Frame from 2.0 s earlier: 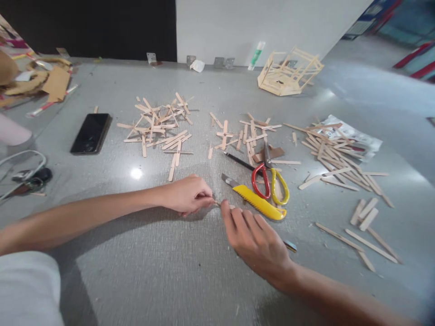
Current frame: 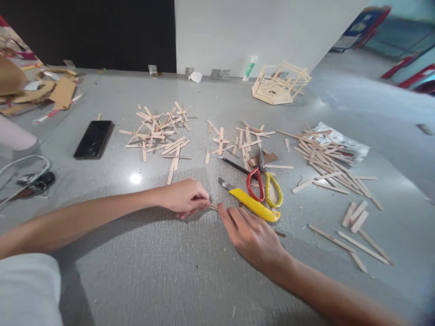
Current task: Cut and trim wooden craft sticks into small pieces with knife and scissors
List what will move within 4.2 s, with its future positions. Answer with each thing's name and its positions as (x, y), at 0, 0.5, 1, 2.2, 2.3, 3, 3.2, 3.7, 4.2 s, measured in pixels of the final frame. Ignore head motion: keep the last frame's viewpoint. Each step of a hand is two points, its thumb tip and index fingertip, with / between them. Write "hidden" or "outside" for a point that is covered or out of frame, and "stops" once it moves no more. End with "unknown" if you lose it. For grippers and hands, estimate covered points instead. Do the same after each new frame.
short wooden craft stick: (213, 207) (213, 207) (213, 207) (213, 206) (213, 205) (212, 204) (213, 205) (231, 203) (248, 217)
slim metal craft knife: (251, 222) (252, 222) (252, 221) (253, 227) (253, 227) (249, 227) (249, 227) (274, 219) (274, 221)
left hand: (211, 206)/(196, 214) (212, 208)/(196, 213) (212, 208)/(195, 214) (212, 206)/(194, 213) (211, 206)/(194, 213) (214, 209)/(194, 213) (212, 207)/(194, 213) (224, 210)/(221, 223) (232, 229)/(237, 223)
right hand: (232, 215)/(222, 206) (233, 211)/(225, 207) (233, 211)/(225, 208) (231, 210)/(233, 215) (230, 210)/(233, 217) (231, 211)/(231, 220) (231, 211)/(230, 219) (239, 210)/(242, 201) (244, 219)/(241, 217)

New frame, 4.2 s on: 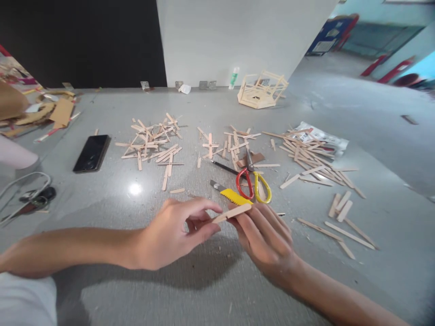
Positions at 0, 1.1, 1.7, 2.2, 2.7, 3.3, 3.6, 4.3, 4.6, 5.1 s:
short wooden craft stick: (232, 213) (206, 208) (206, 209) (205, 208) (209, 208) (206, 209) (207, 209) (206, 209) (206, 209) (217, 197)
slim metal craft knife: (257, 216) (242, 220) (244, 222) (243, 223) (249, 227) (244, 219) (244, 218) (242, 221) (244, 223) (243, 207)
left hand: (219, 225)/(224, 219) (203, 206)/(189, 215) (204, 205)/(190, 216) (200, 206)/(189, 214) (202, 205)/(192, 215) (202, 205)/(190, 213) (203, 206)/(190, 213) (203, 206)/(189, 213) (203, 205)/(189, 212) (207, 200)/(212, 204)
right hand: (232, 216)/(228, 215) (224, 213)/(217, 206) (223, 211)/(221, 207) (221, 211)/(224, 219) (224, 210)/(227, 219) (225, 210)/(223, 220) (225, 210)/(223, 220) (224, 210)/(222, 219) (223, 210)/(226, 220) (226, 205)/(225, 196)

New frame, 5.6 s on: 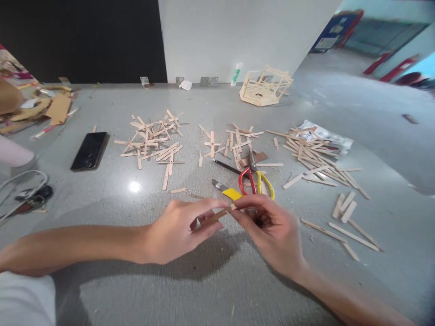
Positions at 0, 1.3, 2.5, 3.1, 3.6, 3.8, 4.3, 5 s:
slim metal craft knife: (256, 215) (258, 222) (249, 220) stops
left hand: (218, 223)/(228, 209) (222, 216)/(218, 221) (210, 208)/(207, 223) (214, 209)/(208, 226) (214, 211)/(208, 227) (214, 212)/(209, 226) (214, 211)/(208, 227) (216, 207)/(209, 222)
right hand: (233, 210)/(234, 209) (233, 216)/(235, 216) (231, 213)/(223, 215) (229, 216)/(225, 218) (233, 215)/(227, 218) (233, 217)/(226, 218) (229, 215)/(227, 220) (231, 213)/(227, 216)

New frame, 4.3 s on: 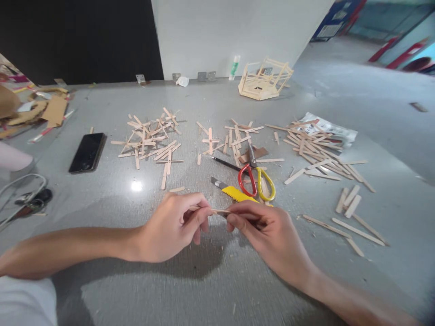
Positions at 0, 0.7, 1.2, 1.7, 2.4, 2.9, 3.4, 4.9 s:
short wooden craft stick: (220, 211) (220, 207) (223, 215) (225, 211) (219, 210) (219, 213) (217, 215) (223, 219)
slim metal craft knife: (247, 218) (250, 216) (257, 212) (253, 213) (251, 221) (250, 225) (246, 233) (246, 230)
left hand: (212, 210)/(206, 226) (213, 206)/(208, 221) (216, 217)/(226, 218) (214, 209)/(209, 225) (206, 210)/(203, 227) (207, 213)/(200, 230) (207, 218)/(200, 232) (210, 220)/(206, 237)
right hand: (227, 214)/(225, 218) (229, 211)/(225, 215) (235, 206)/(235, 213) (236, 210)/(231, 208) (229, 214)/(219, 210) (232, 216)/(220, 208) (231, 223)/(219, 211) (225, 221)/(215, 223)

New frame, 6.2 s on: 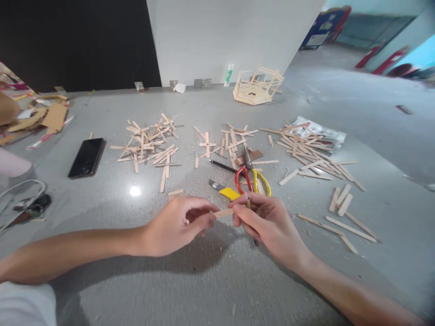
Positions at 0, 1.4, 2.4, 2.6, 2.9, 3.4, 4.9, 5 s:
slim metal craft knife: (252, 220) (248, 222) (247, 228) (247, 227) (246, 226) (243, 223) (237, 225) (237, 225)
left hand: (216, 216)/(220, 218) (208, 209)/(208, 226) (207, 216)/(202, 235) (206, 216)/(202, 233) (205, 216)/(200, 234) stops
right hand: (231, 204)/(230, 214) (232, 211)/(228, 227) (228, 218)/(220, 220) (227, 218)/(219, 220) (223, 218)/(219, 225) (220, 217)/(219, 227) stops

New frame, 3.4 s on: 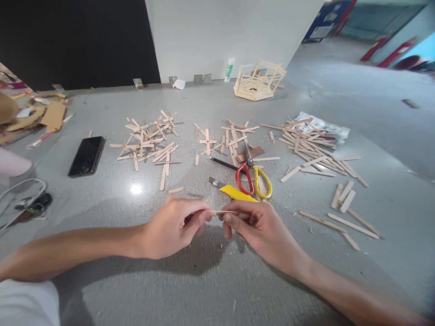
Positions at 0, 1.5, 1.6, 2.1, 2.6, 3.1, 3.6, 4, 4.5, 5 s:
short wooden craft stick: (223, 213) (222, 209) (222, 209) (222, 208) (217, 194) (223, 203) (223, 204) stops
slim metal craft knife: (243, 220) (237, 223) (237, 223) (236, 222) (252, 219) (257, 228) (255, 225) (256, 227) (256, 229) (254, 232)
left hand: (208, 212)/(201, 234) (207, 210)/(201, 230) (207, 210)/(201, 231) (213, 207)/(203, 231) (206, 199)/(210, 216) (220, 225)/(226, 237) (224, 228)/(223, 240) (223, 232)/(218, 246) (224, 228)/(227, 239) (224, 230)/(222, 245)
right hand: (220, 214)/(220, 225) (220, 211)/(221, 227) (220, 211)/(220, 227) (219, 210)/(215, 221) (221, 213)/(225, 210) (228, 214)/(233, 203) (228, 213)/(237, 194) (233, 216)/(245, 188) (231, 216)/(262, 187) (232, 218)/(259, 192)

